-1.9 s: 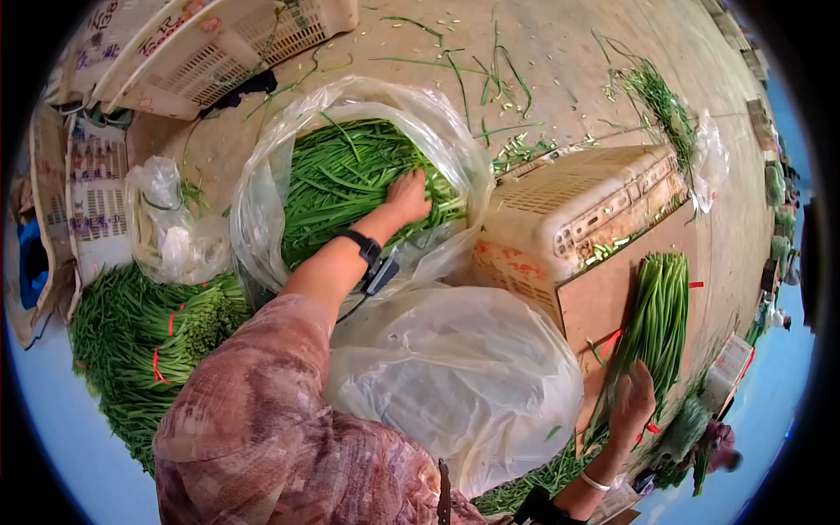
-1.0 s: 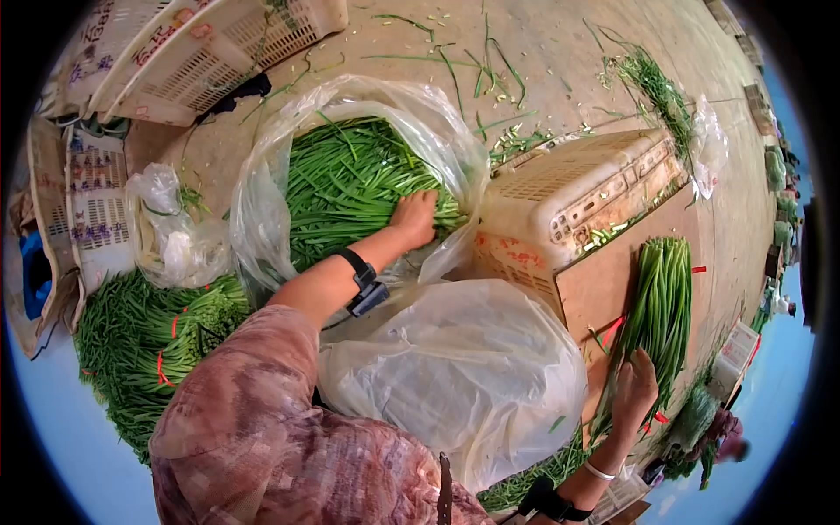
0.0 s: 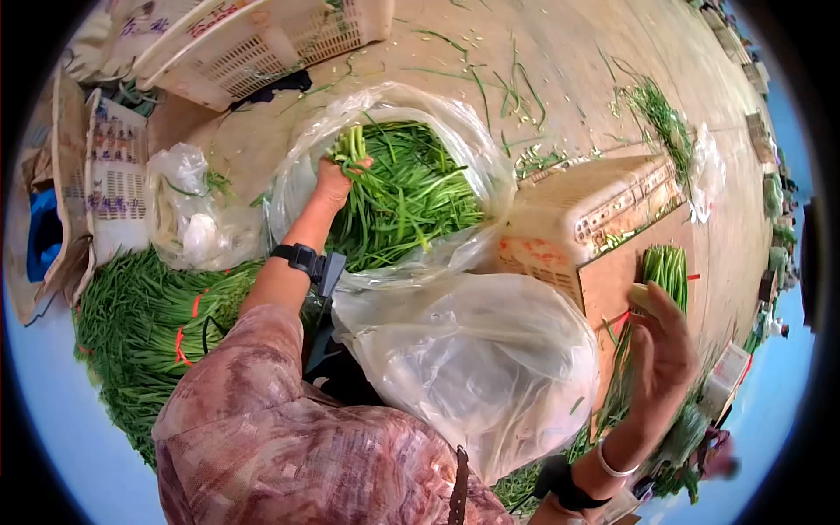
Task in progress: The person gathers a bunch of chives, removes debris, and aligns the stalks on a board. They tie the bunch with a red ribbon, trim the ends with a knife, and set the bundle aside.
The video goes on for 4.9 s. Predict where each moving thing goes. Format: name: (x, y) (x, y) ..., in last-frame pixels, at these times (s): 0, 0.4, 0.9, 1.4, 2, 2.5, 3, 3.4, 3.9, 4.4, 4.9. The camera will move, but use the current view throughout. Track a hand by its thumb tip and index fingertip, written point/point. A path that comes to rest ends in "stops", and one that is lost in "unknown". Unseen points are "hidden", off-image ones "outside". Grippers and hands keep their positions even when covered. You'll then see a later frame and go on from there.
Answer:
bunch of green chives: (367, 177) (354, 184) (426, 206) (512, 239) (708, 323) (661, 415) (642, 474) (608, 475) (589, 464) (591, 451) (586, 444)
left hand: (368, 157)/(364, 144) (362, 156)/(356, 143) (472, 210)/(477, 164) (367, 188)/(385, 198) (679, 346)/(762, 164) (607, 465)/(628, 416) (622, 470)/(631, 459) (586, 485)/(593, 463) (564, 468)/(561, 461) (561, 460)/(563, 445) (559, 451)/(567, 434)
right hand: (636, 325)/(652, 286) (396, 207)/(414, 149) (391, 187)/(420, 163) (570, 193)/(589, 126) (784, 310)/(802, 260) (715, 406)/(717, 401) (618, 503)/(630, 491) (578, 495)/(583, 483) (554, 489)/(552, 493) (591, 499)/(591, 495) (564, 496)/(563, 491)

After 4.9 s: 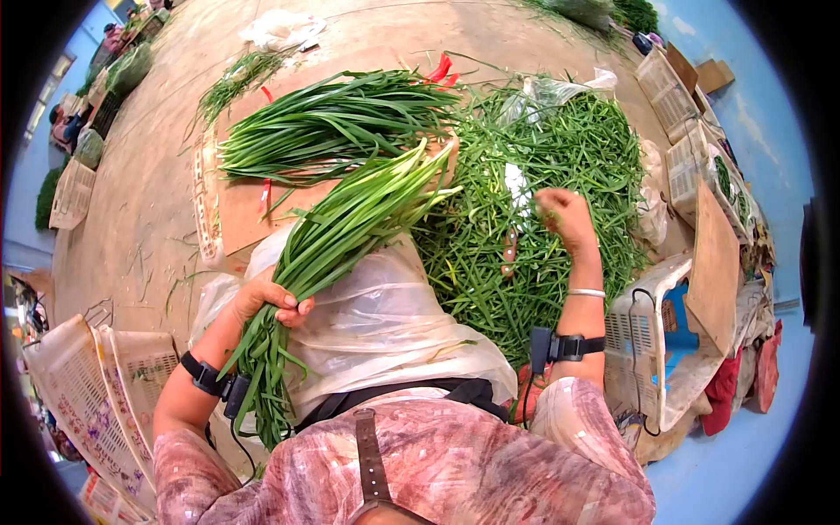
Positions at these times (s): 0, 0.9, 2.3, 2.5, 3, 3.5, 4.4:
bunch of green chives: (337, 236) (359, 226) (335, 249) (337, 248) (302, 242) (322, 257) (326, 259)
left hand: (289, 302)/(317, 270) (308, 279)/(320, 240) (268, 261)/(281, 220) (270, 259)/(284, 222) (248, 248)/(258, 218) (263, 263)/(282, 234) (269, 266)/(293, 243)
right hand: (538, 194)/(535, 194) (508, 175)/(515, 152) (515, 234)/(507, 236) (553, 230)/(561, 222) (406, 227)/(404, 213) (406, 238)/(397, 214) (432, 234)/(443, 225)

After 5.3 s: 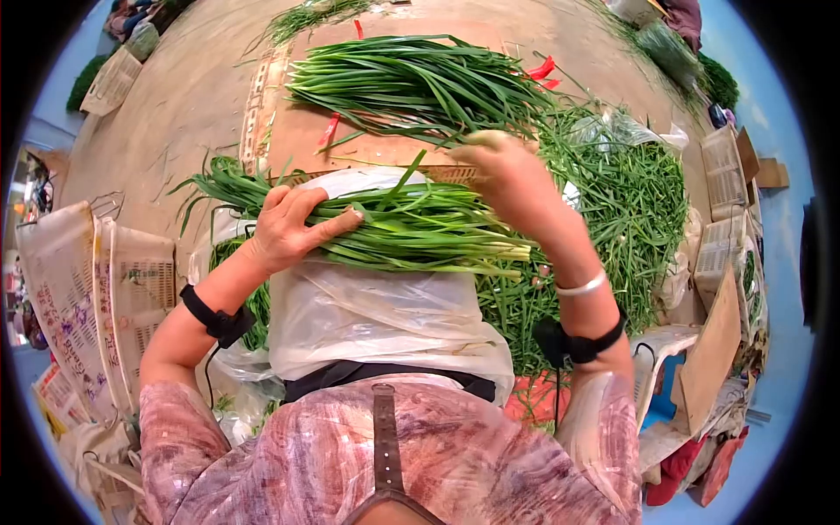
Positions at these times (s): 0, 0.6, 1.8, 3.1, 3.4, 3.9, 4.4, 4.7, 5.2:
bunch of green chives: (374, 226) (382, 228) (384, 202) (371, 206) (369, 220) (375, 245) (354, 235) (343, 245) (350, 255)
left hand: (324, 219)/(358, 210) (322, 221)/(353, 206) (316, 213)/(345, 169) (302, 269)/(327, 241) (307, 284)/(337, 275) (319, 305)/(379, 294) (313, 295)/(380, 282) (303, 294)/(370, 282) (317, 302)/(369, 283)
right hand: (474, 179)/(459, 147) (587, 215)/(589, 209) (567, 218)/(575, 216) (502, 216)/(490, 183) (499, 216)/(492, 198) (506, 163)/(501, 159) (439, 224)/(457, 208) (391, 233)/(407, 225) (420, 265)/(428, 263)

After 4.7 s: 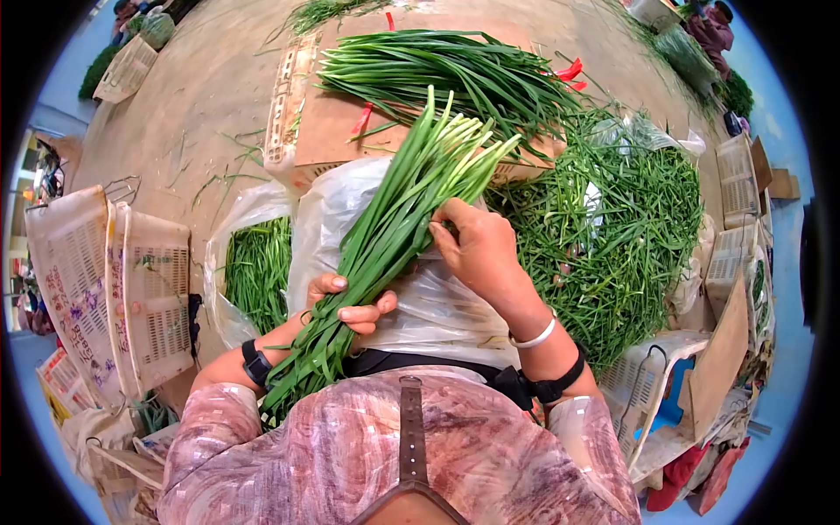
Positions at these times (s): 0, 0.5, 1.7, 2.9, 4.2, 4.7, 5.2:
bunch of green chives: (383, 234) (388, 244) (405, 240) (403, 240) (397, 248) (356, 225) (652, 126)
left hand: (340, 281)/(407, 272) (354, 290)/(404, 273) (374, 282)/(412, 279) (375, 291)/(411, 281) (375, 292)/(402, 290) (395, 147)/(443, 220) (566, 110)/(566, 104)
right hand: (431, 223)/(446, 217) (459, 257)/(466, 255) (488, 132)/(487, 122) (590, 246)/(598, 234) (482, 245)/(451, 189) (429, 166)/(430, 134) (683, 85)/(666, 51)

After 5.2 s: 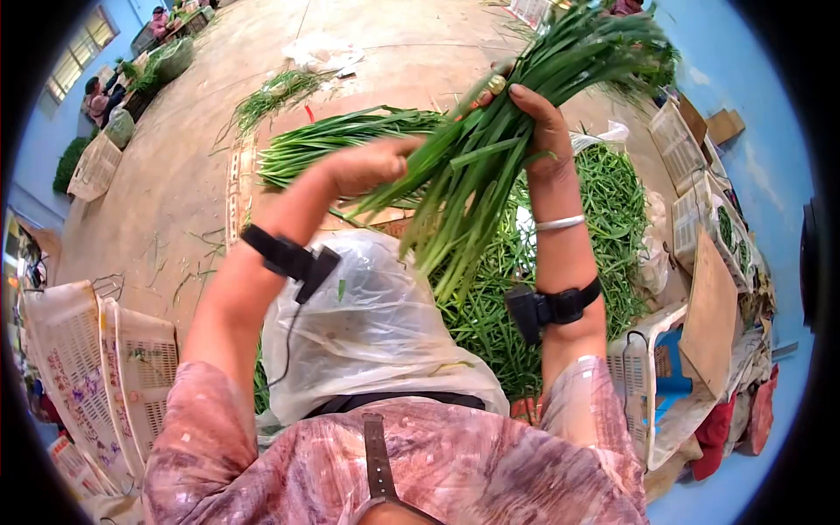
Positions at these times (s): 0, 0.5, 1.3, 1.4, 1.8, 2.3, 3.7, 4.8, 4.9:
bunch of green chives: (499, 138) (447, 178) (418, 161) (411, 164) (421, 168) (417, 168) (418, 173) (493, 191) (495, 244)
left hand: (404, 161)/(436, 150) (409, 237)/(464, 237) (420, 213)/(446, 196) (414, 214)/(440, 200) (418, 215)/(449, 204) (420, 211)/(457, 206) (423, 219)/(452, 206) (488, 241)/(488, 247) (490, 268)/(490, 274)
right hand: (512, 88)/(493, 66) (442, 129)/(425, 123) (483, 117)/(466, 138) (480, 149)/(478, 161) (450, 209)/(450, 213) (438, 238)/(436, 226) (474, 249)/(480, 249) (517, 285)/(513, 284) (513, 320)/(509, 323)

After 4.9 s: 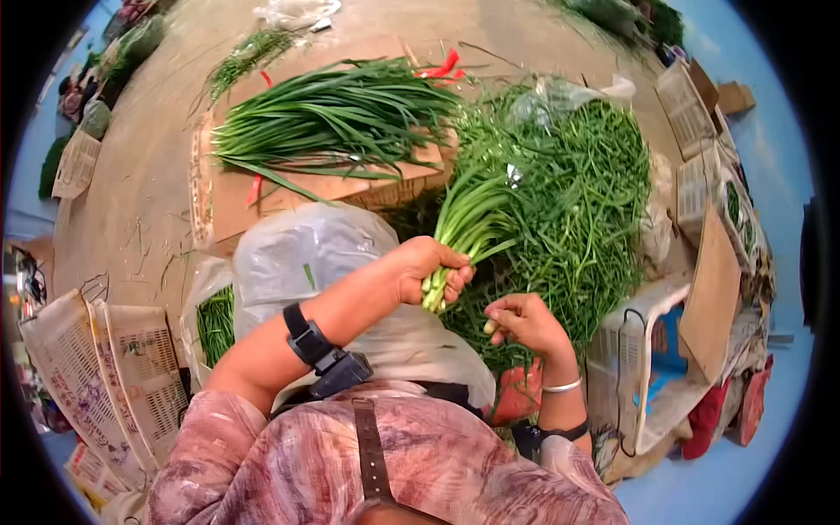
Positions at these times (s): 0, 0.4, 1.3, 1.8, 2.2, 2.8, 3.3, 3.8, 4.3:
bunch of green chives: (472, 220) (468, 165) (370, 137) (368, 134) (369, 135) (357, 136) (367, 249) (308, 246) (294, 113)
left hand: (466, 250)/(466, 257) (476, 230)/(485, 228) (400, 205)/(411, 197) (385, 181)/(405, 179) (394, 184)/(406, 190) (387, 195)/(390, 198) (342, 313)/(342, 315) (248, 207)/(292, 265) (233, 174)/(292, 134)
right hand: (495, 307)/(490, 308) (507, 257)/(499, 255) (396, 182)/(409, 185) (396, 180)/(404, 176) (397, 188)/(406, 180) (521, 220)/(530, 176) (364, 264)/(320, 229) (330, 234)/(312, 220) (303, 111)/(295, 101)

